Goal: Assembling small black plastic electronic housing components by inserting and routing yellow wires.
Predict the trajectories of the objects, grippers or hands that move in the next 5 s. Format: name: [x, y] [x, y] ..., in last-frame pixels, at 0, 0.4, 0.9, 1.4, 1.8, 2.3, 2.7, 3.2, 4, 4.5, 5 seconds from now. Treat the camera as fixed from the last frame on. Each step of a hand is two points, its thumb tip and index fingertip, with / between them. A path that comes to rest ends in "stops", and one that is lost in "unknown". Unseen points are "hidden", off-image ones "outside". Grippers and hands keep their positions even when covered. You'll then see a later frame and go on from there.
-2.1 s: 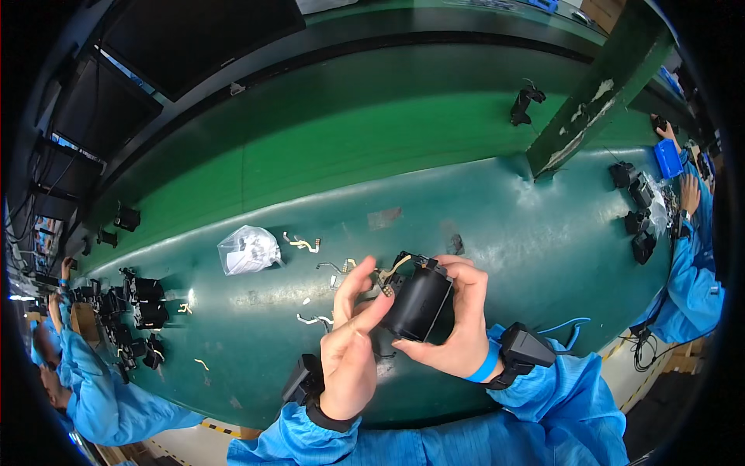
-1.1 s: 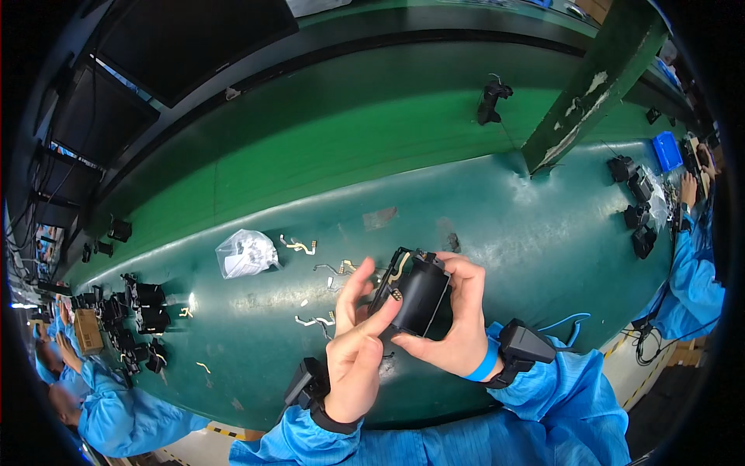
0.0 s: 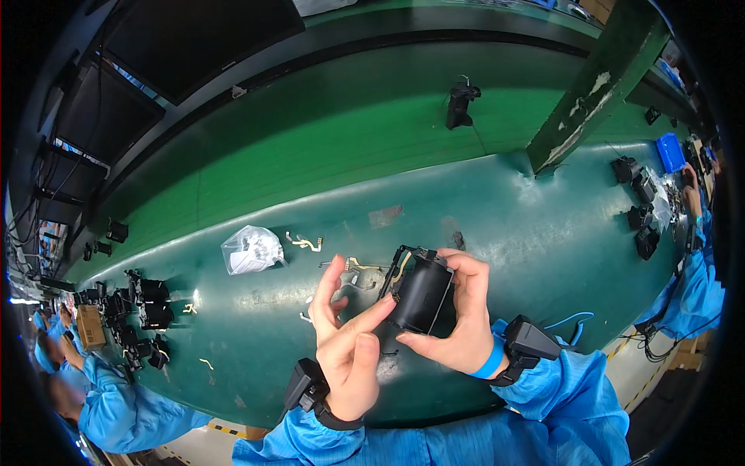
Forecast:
black plastic housing with yellow wire: [418, 291] [413, 294] [394, 326] [390, 321] [387, 319] [391, 320] [397, 312] [407, 301] [411, 302] [388, 313] [399, 310]
left hand: [370, 335]/[389, 299] [358, 329]/[387, 302] [364, 310]/[333, 318] [363, 302]/[335, 320] [356, 300]/[332, 320] [366, 303]/[339, 315] [361, 313]/[363, 293] [386, 328]/[395, 291] [388, 322]/[385, 301] [419, 335]/[377, 299] [421, 336]/[390, 303]
right hand: [395, 335]/[444, 264] [394, 337]/[434, 263] [384, 358]/[413, 297] [384, 353]/[407, 300] [393, 337]/[400, 308] [388, 342]/[400, 302] [391, 341]/[421, 291] [396, 333]/[432, 275] [411, 325]/[411, 289] [434, 335]/[436, 279] [440, 307]/[440, 299]

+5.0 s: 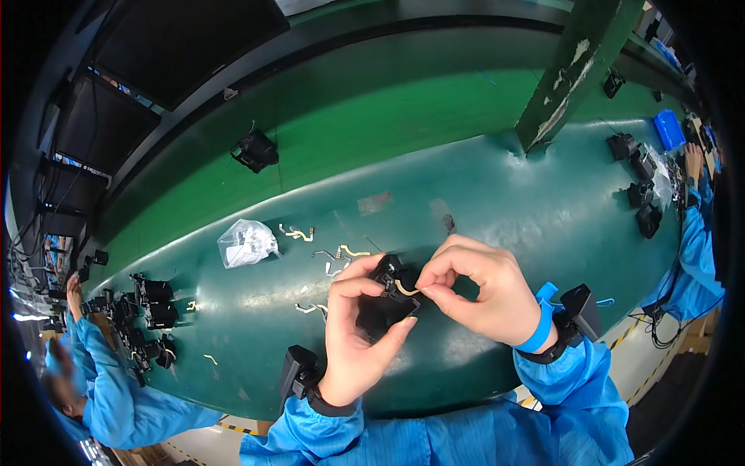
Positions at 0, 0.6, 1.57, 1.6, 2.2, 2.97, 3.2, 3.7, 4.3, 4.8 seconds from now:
black plastic housing with yellow wire: [389, 296] [403, 310] [385, 306] [384, 307] [379, 313] [379, 319] [386, 316] [380, 318] [379, 316] [336, 229]
left hand: [413, 322]/[379, 289] [400, 343]/[393, 275] [416, 338]/[393, 295] [415, 337]/[392, 295] [389, 312]/[388, 313] [385, 314]/[373, 310] [376, 319]/[376, 313] [377, 311]/[373, 300] [381, 316]/[388, 305] [308, 280]/[306, 263]
right hand: [429, 291]/[429, 283] [437, 282]/[431, 267] [414, 331]/[415, 281] [414, 332]/[414, 284] [410, 341]/[408, 305] [409, 349]/[406, 318] [406, 349]/[402, 322] [412, 346]/[412, 316] [412, 348]/[419, 302] [383, 224]/[398, 163]

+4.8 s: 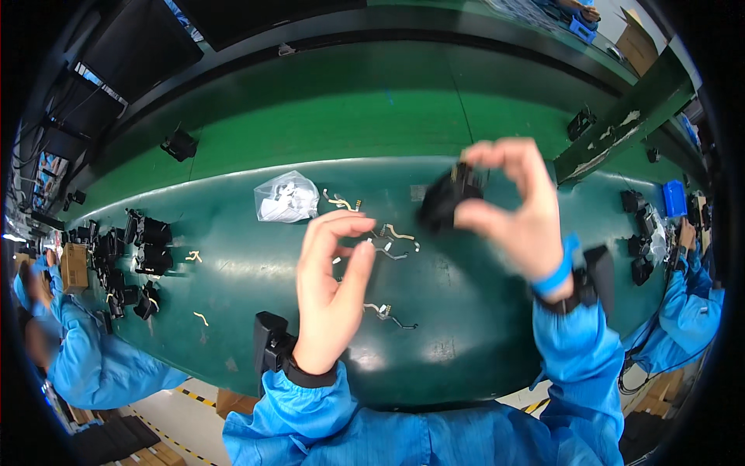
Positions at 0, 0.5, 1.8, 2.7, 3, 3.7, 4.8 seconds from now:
black plastic housing with yellow wire: [448, 199] [352, 111] stops
thin yellow and black flex cable: [342, 203] [361, 202] hidden [444, 266] [453, 263] [464, 258] hidden
left hand: [367, 247]/[370, 229] [365, 226]/[367, 201] [416, 290]/[411, 272] [421, 274]/[423, 267] [425, 280]/[424, 270] [271, 192]/[270, 192] [429, 311]/[445, 293]
right hand: [456, 211]/[485, 161] [463, 78]/[485, 51] [421, 300]/[428, 290] [434, 286]/[442, 280] [440, 286]/[448, 279] [450, 278]/[462, 276] [455, 287]/[436, 297]

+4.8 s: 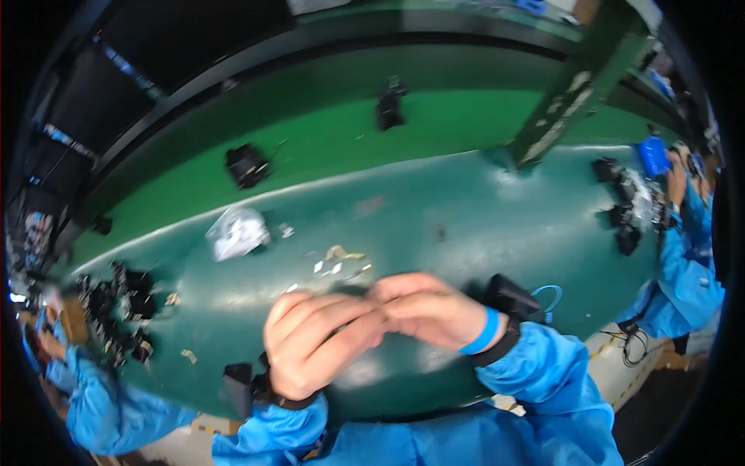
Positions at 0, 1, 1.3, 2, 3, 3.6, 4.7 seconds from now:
black plastic housing with yellow wire: hidden [585, 113] [596, 162] [366, 305] [393, 276] [395, 270] [381, 276]
thin yellow and black flex cable: hidden [288, 275] [237, 285] hidden hidden hidden hidden
left hand: [371, 332]/[376, 314] [271, 285]/[269, 285] [267, 306]/[225, 279] [341, 287]/[295, 251] [315, 321]/[367, 267] [333, 333]/[377, 279] [295, 332]/[345, 275]
right hand: [389, 306]/[372, 318] [569, 104]/[588, 108] [617, 166]/[588, 160] [362, 330]/[388, 256] [376, 314]/[423, 245] [376, 310]/[430, 243] [376, 314]/[397, 243]

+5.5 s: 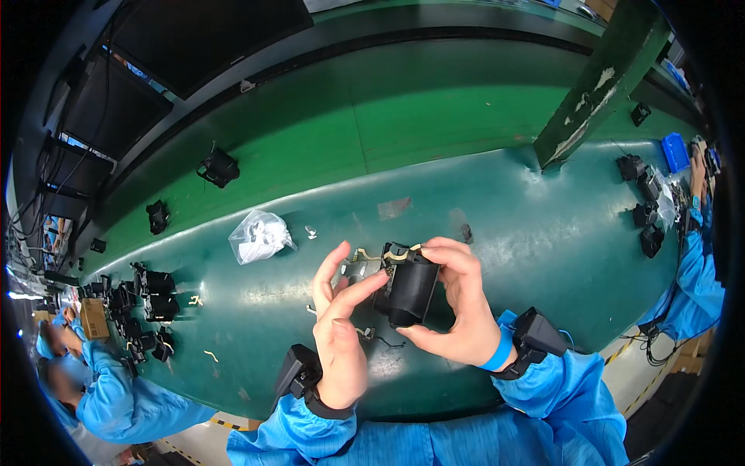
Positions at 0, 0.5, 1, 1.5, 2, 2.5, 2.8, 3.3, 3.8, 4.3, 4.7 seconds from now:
black plastic housing with yellow wire: [409, 287] [401, 299] [404, 285] [400, 295] [376, 294] [408, 299] [413, 305] [406, 302] [400, 307] [399, 320] [406, 316]
left hand: [337, 327]/[381, 277] [333, 311]/[375, 276] [350, 316]/[396, 281] [418, 318]/[380, 279] [394, 316]/[370, 286] [417, 325]/[395, 282] [406, 333]/[395, 281] [392, 302]/[391, 294] [396, 304]/[395, 308] [401, 318]/[393, 314] [388, 312]/[386, 297]
right hand: [401, 328]/[427, 251] [401, 341]/[416, 259] [403, 329]/[417, 254] [407, 338]/[403, 280] [418, 296]/[414, 282] [442, 277]/[438, 269] [448, 286]/[440, 273] [419, 314]/[421, 282] [418, 325]/[418, 296] [419, 335]/[420, 312] [421, 333]/[421, 317]

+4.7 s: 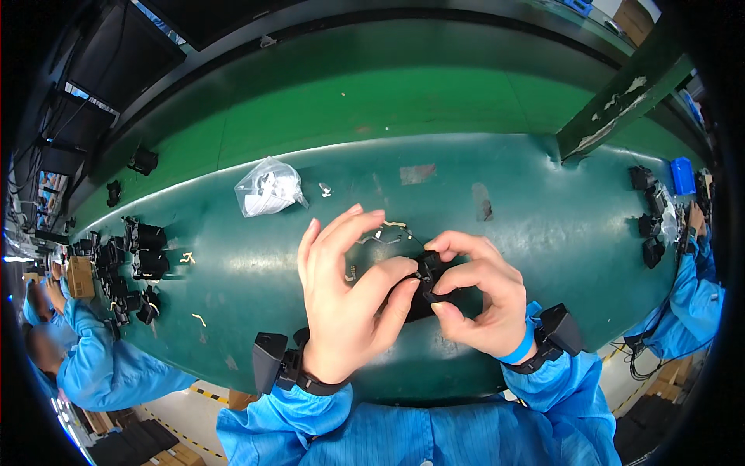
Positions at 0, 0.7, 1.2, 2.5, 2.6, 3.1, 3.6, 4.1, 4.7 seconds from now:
black plastic housing with yellow wire: [424, 287] [422, 281] [413, 284] [423, 272] [424, 270] [418, 285] [424, 71] [400, 72] [347, 73]
thin yellow and black flex cable: hidden hidden hidden [445, 283] [446, 280] [446, 282] [432, 130] [417, 60] [353, 59]
left hand: [404, 281]/[406, 263] [420, 291]/[416, 281] [417, 288]/[407, 274] [400, 288]/[410, 280] [401, 287]/[412, 280] [380, 288]/[379, 269] [351, 249]/[348, 238] [366, 241]/[358, 221] [356, 244]/[353, 234]
right hand: [436, 307]/[441, 288] [441, 306]/[450, 283] [439, 309]/[445, 291] [431, 302]/[454, 264] [432, 301]/[455, 263] [412, 300]/[426, 239] [418, 55]/[437, 31] [410, 63]/[437, 32] [427, 252]/[424, 241]

